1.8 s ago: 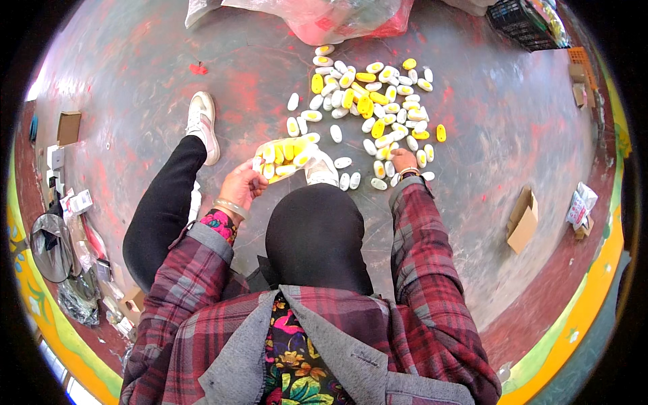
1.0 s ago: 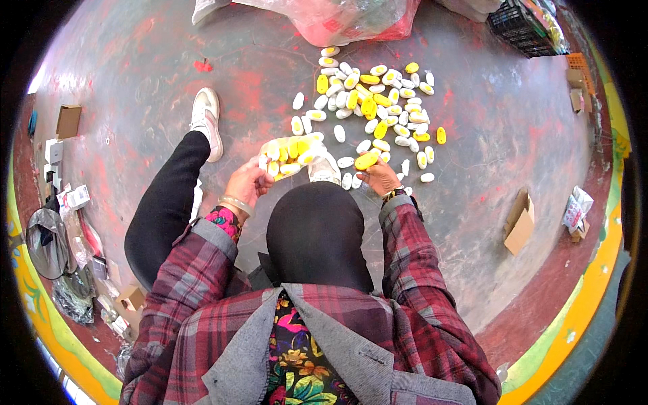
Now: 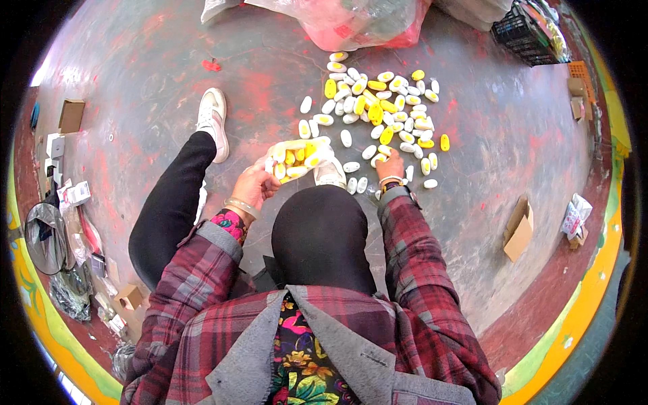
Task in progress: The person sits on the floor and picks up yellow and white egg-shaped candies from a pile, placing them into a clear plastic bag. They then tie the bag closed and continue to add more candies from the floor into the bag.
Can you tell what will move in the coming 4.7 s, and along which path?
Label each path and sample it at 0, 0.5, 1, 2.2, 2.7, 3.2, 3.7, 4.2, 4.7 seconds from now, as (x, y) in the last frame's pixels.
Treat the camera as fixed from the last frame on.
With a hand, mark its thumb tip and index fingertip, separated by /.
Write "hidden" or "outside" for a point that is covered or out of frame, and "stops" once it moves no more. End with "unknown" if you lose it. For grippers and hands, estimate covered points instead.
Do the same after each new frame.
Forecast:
clear plastic bag of candies: (297, 159) (297, 159) (298, 159) (297, 160) (297, 159) (295, 159) (295, 160) (295, 158) (280, 162)
yellow and white egg-shaped candy: (369, 152) (369, 152) (369, 152) (369, 152) (369, 152) (369, 152) (367, 155) (349, 153) hidden
right hand: (377, 160)/(389, 150) (365, 172)/(379, 155) (379, 156)/(370, 164) (363, 176)/(377, 170) (370, 176)/(378, 172) (375, 173)/(377, 166) (360, 158)/(376, 161) (360, 154)/(351, 146) (297, 164)/(291, 159)

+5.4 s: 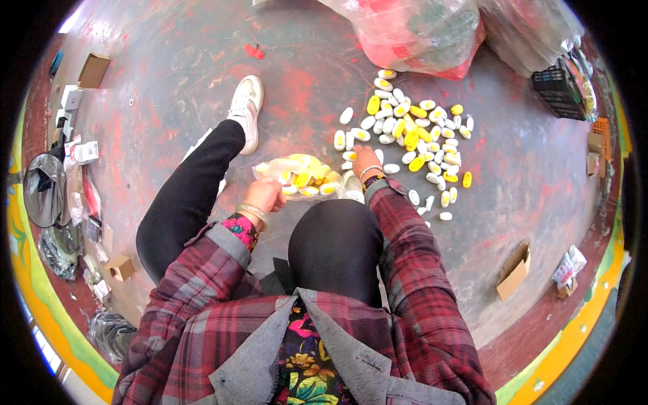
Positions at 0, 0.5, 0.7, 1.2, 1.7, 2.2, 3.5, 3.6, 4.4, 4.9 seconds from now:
clear plastic bag of candies: (303, 175) (303, 175) (307, 175) (304, 174) (305, 173) (303, 173) (299, 178) (303, 177) (306, 176) (326, 198)
yellow and white egg-shaped candy: (350, 156) (368, 158) (335, 170) hidden hidden hidden hidden hidden hidden hidden
yellow and white egg-shaped candy: (360, 134) (360, 134) (360, 134) (359, 131) (372, 163) hidden hidden hidden hidden hidden
left hand: (279, 188)/(287, 184) (288, 185)/(294, 182) (290, 183)/(292, 183) (286, 183)/(291, 179) (288, 182)/(295, 178) (285, 183)/(291, 177) (283, 176)/(288, 171) (283, 176)/(289, 172) (269, 173)/(272, 176) (286, 180)/(290, 169)
right hand: (356, 157)/(356, 150) (375, 154)/(372, 155) (346, 167)/(341, 166) (363, 143)/(354, 129) (378, 162)/(374, 150) (342, 145)/(337, 132) (342, 175)/(354, 174) (341, 181)/(353, 180) (340, 176)/(335, 160) (380, 186)/(367, 167)

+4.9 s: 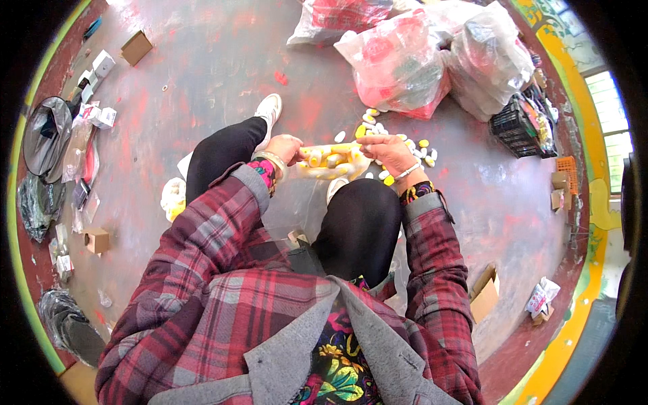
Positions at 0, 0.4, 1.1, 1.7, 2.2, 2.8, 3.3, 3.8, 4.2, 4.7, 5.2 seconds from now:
clear plastic bag of candies: (330, 162) (364, 169) (313, 279) (339, 208) (334, 232) (328, 255) (321, 241) (329, 225) (343, 230) (323, 235) (307, 228)
left hand: (304, 147)/(306, 143) (329, 128)/(359, 114) (287, 234)/(318, 219) (361, 248)/(374, 239) (332, 238)/(340, 243) (320, 246)/(333, 231) (263, 227)/(270, 221) (316, 264)/(331, 258) (327, 250)/(340, 244) (309, 246)/(330, 207) (302, 216)/(305, 215)
right hand: (369, 149)/(361, 140) (457, 166)/(453, 146) (414, 266)/(408, 259) (381, 243)/(381, 217) (345, 252)/(341, 232) (337, 250)/(326, 242) (336, 233)/(328, 241) (307, 236)/(302, 223) (305, 241)/(300, 228) (328, 221)/(313, 238) (316, 231)/(320, 222)

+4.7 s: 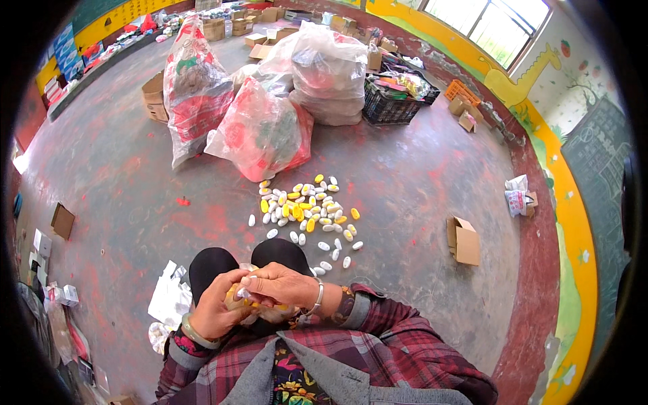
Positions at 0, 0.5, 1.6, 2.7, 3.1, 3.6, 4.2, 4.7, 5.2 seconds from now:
left hand: (252, 308)/(246, 275) (238, 293)/(240, 291) (229, 275)/(229, 279) (221, 280)/(225, 293) (224, 294)/(227, 308) (219, 292)/(221, 309) (239, 298)/(234, 311) (240, 304)/(237, 314) (253, 312)/(253, 305)
right hand: (246, 285)/(248, 301) (248, 296)/(246, 288) (260, 304)/(259, 298) (249, 312)/(255, 310) (247, 316)/(251, 319) (251, 320)/(257, 316) (258, 320)/(264, 317) (260, 314)/(271, 313) (250, 301)/(254, 302)

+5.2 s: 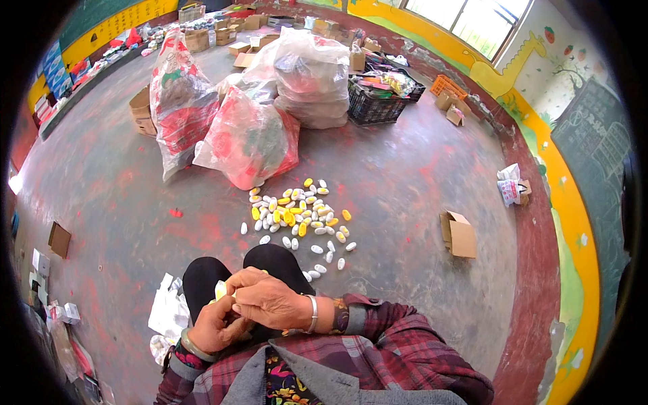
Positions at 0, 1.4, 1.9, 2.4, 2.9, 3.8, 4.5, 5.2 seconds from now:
clear plastic bag of candies: (231, 300) (238, 299) (237, 291) (241, 301) (244, 294) stops
left hand: (245, 317)/(245, 311) (224, 313)/(225, 306) (235, 321)/(244, 312) (233, 289)/(232, 275) (243, 306)/(243, 296) (241, 300)/(241, 298) (212, 285)/(221, 291) (238, 310)/(235, 311)
right hand: (240, 306)/(243, 307) (244, 303)/(244, 301) (246, 300)/(243, 297) (246, 300)/(243, 297) (249, 299)/(247, 303) (254, 292)/(244, 282) (244, 314)/(245, 313) (244, 313)/(253, 313)

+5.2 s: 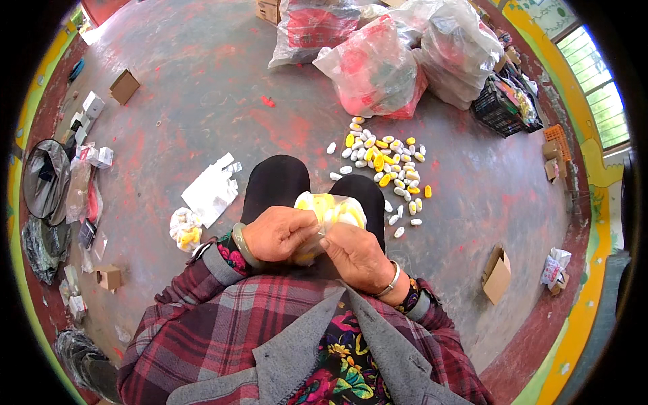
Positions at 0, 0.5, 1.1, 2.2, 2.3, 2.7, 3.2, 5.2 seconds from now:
left hand: (314, 233)/(308, 232) (317, 244)/(316, 234) (313, 234)/(310, 233) (328, 237)/(316, 226) (332, 231)/(320, 222) (312, 224)/(320, 215) (313, 227)/(319, 221) (315, 215)/(315, 211)
right hand: (326, 242)/(334, 247) (324, 232)/(329, 232) (325, 236)/(321, 229) (325, 232)/(321, 225) (327, 232)/(323, 224) (328, 222)/(322, 227) (329, 230)/(323, 227) (338, 248)/(331, 242)

